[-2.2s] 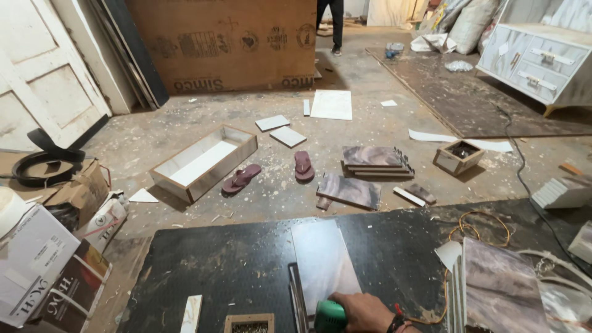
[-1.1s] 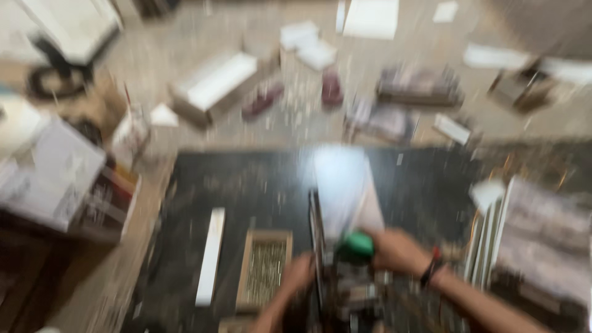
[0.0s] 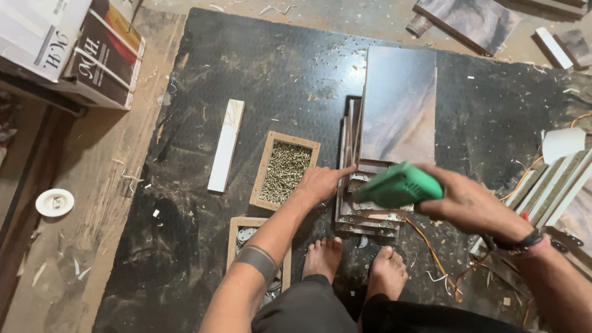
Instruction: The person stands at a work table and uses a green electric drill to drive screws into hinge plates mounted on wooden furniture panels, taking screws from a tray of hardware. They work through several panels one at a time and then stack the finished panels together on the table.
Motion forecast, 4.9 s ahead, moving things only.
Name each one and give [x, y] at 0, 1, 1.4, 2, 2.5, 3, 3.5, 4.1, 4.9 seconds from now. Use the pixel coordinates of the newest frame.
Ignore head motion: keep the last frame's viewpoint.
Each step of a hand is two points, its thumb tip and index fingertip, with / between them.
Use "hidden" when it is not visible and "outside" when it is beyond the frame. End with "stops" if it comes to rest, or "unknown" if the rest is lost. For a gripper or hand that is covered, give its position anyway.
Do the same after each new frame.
green electric drill: [400, 187] [376, 197] [385, 215] [400, 215] [382, 194] [374, 187] [374, 184] [362, 180] [353, 182]
small brass screw: hidden hidden hidden hidden [328, 188] [327, 182] [332, 179] [334, 176] hidden
left hand: [336, 178]/[358, 163] [320, 187]/[327, 185] [342, 213]/[346, 210] [332, 208]/[336, 207] [323, 186]/[328, 190] [323, 181]/[327, 187] [330, 181]/[335, 181] [329, 182]/[335, 173] [322, 185]/[330, 174]
right hand: [412, 208]/[410, 169] [387, 213]/[388, 181] [399, 234]/[400, 198] [412, 241]/[414, 206] [387, 212]/[390, 187] [377, 203]/[381, 181] [376, 200]/[381, 178] [367, 195]/[372, 167] [358, 197]/[361, 169]

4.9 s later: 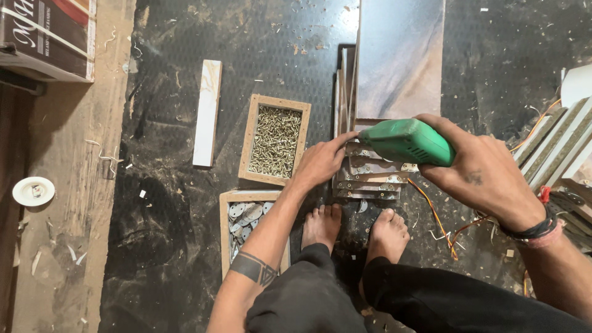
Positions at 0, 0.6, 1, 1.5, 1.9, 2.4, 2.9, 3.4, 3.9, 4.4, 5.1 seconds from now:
green electric drill: [409, 142] [404, 127] [404, 130] [399, 138] [446, 88] [461, 95] [485, 92] [501, 75] [515, 72] [508, 79] [482, 104]
small brass screw: hidden hidden hidden hidden [335, 113] [333, 106] [351, 98] [382, 58] [393, 55] [385, 64] [380, 103]
left hand: [342, 150]/[354, 131] [422, 66]/[428, 57] [413, 84]/[413, 80] [329, 87]/[339, 88] [329, 110]/[337, 116] [325, 99]/[334, 112] [342, 93]/[352, 103] [383, 136]/[389, 129] [373, 113]/[369, 112] [374, 121]/[371, 113] [364, 122]/[362, 112]
right hand: [421, 169]/[424, 116] [412, 141]/[428, 129] [418, 137]/[430, 130] [419, 153]/[395, 110] [463, 134]/[458, 58] [479, 135]/[479, 79] [500, 134]/[503, 82] [507, 116]/[525, 66] [513, 115]/[535, 61] [509, 123]/[528, 67] [499, 148]/[510, 80]

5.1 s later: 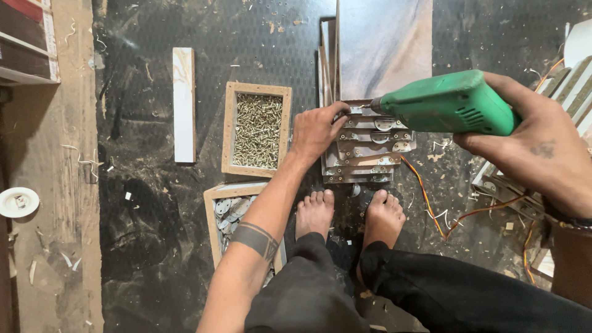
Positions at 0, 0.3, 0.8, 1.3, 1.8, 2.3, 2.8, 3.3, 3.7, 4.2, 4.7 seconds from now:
green electric drill: [446, 105] [439, 106] [428, 90] [413, 85] [397, 106] [412, 101] [445, 66] [455, 79] [465, 68] [475, 56] [489, 55]
left hand: [348, 118]/[346, 109] [350, 120]/[348, 111] [351, 120]/[350, 112] [349, 123]/[349, 114] [345, 125]/[345, 116] [314, 133]/[321, 127] [332, 91]/[346, 84] [374, 69]/[372, 79] [387, 48]/[380, 74] [361, 52]/[363, 80] [362, 48]/[361, 80]
right hand: [460, 144]/[470, 82] [454, 143]/[467, 83] [449, 125]/[449, 58] [439, 118]/[428, 50] [422, 128]/[410, 76] [437, 131]/[430, 63] [477, 102]/outside [500, 116]/[484, 51] [501, 98]/[488, 48] [502, 92]/[500, 43] [510, 92]/[509, 40]

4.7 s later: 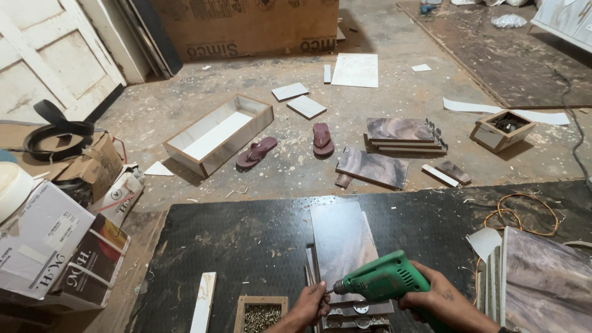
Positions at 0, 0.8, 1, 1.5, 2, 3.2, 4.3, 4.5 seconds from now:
green electric drill: [387, 278] [389, 282] [390, 282] [388, 284] [377, 310] [354, 313] [345, 326] [361, 319]
left hand: [326, 276]/[330, 296] [322, 281]/[326, 302] [321, 280]/[327, 300] [321, 283]/[324, 303] [329, 325]/[338, 318] [335, 293]/[335, 288] [322, 289]/[324, 288] [308, 324]/[316, 319]
right hand: [401, 299]/[397, 269] [404, 307]/[400, 269] [404, 306]/[400, 270] [402, 307]/[396, 273] outside/[384, 286] [365, 328]/[354, 292] outside/[349, 307] outside/[366, 299]

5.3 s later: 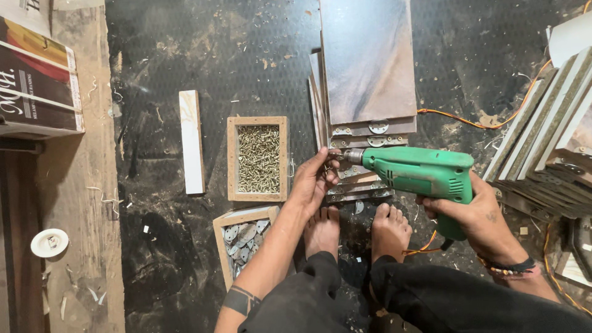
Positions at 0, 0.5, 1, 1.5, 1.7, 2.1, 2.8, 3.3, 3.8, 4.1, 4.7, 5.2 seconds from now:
green electric drill: [421, 174] [439, 169] [463, 163] [470, 159] [467, 156] [446, 148] [422, 136] [352, 104] [349, 113] [366, 118] [366, 109] [371, 117]
marble-patterned wooden panel: [369, 56] [369, 56] [369, 56] [369, 56] [369, 56] [369, 56] [369, 56] [369, 56] [343, 75] [337, 78] stops
small brass screw: [332, 154] [348, 136] [367, 115] [374, 109] [369, 109] [353, 117] [340, 123] hidden hidden hidden hidden hidden
small metal hinge plate: hidden hidden hidden [348, 118] [346, 120] [341, 123] [339, 124] [334, 124] [322, 123] [324, 124] hidden hidden
left hand: [322, 150]/[336, 153] [352, 154]/[358, 154] [370, 164]/[370, 160] [342, 124]/[342, 117] [340, 127]/[338, 116] [340, 127]/[336, 120] [338, 127]/[334, 121] [337, 129]/[331, 121] [326, 122]/[323, 114] [324, 128]/[324, 117] [289, 122]/[295, 117] [295, 130]/[303, 123]
right hand: [432, 203]/[434, 176] [443, 199]/[441, 176] [458, 191]/[459, 168] [462, 188]/[465, 164] [458, 183]/[463, 157] [444, 176]/[451, 148] [427, 168]/[437, 122] [387, 123]/[368, 74] [383, 127]/[357, 84] [404, 133]/[376, 87] [385, 147]/[383, 86] [385, 153]/[387, 98]

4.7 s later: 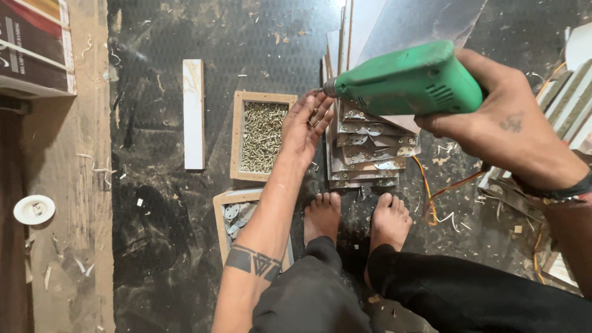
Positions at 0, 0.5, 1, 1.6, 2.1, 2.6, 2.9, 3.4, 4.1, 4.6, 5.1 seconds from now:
green electric drill: [409, 83] [408, 94] [405, 97] [416, 89] [409, 87] [392, 73] [382, 60] [379, 88] [391, 99] [394, 83] [402, 84]
marble-patterned wooden panel: [416, 26] [416, 26] [416, 26] [416, 26] [416, 26] [416, 26] [416, 26] [416, 26] [413, 38] [410, 29] [410, 29]
small brass screw: hidden [326, 100] [319, 104] [336, 95] [347, 93] hidden hidden hidden hidden hidden hidden
left hand: [311, 96]/[317, 92] [315, 106]/[323, 100] [313, 99]/[321, 106] [332, 99]/[340, 89] [336, 104]/[349, 84] [351, 111]/[334, 84] [359, 120]/[341, 86] [365, 124]/[339, 94] [355, 103]/[350, 96] [355, 105]/[346, 98] [313, 120]/[317, 113]
right hand: [425, 124]/[430, 60] [420, 132]/[427, 75] [417, 135]/[422, 84] [428, 130]/[436, 67] [423, 120]/[431, 60] [418, 104]/[414, 44] [416, 86]/[402, 34] [414, 100]/[383, 61] [429, 97]/[388, 68] [426, 107]/[412, 61] [437, 111]/[421, 55]

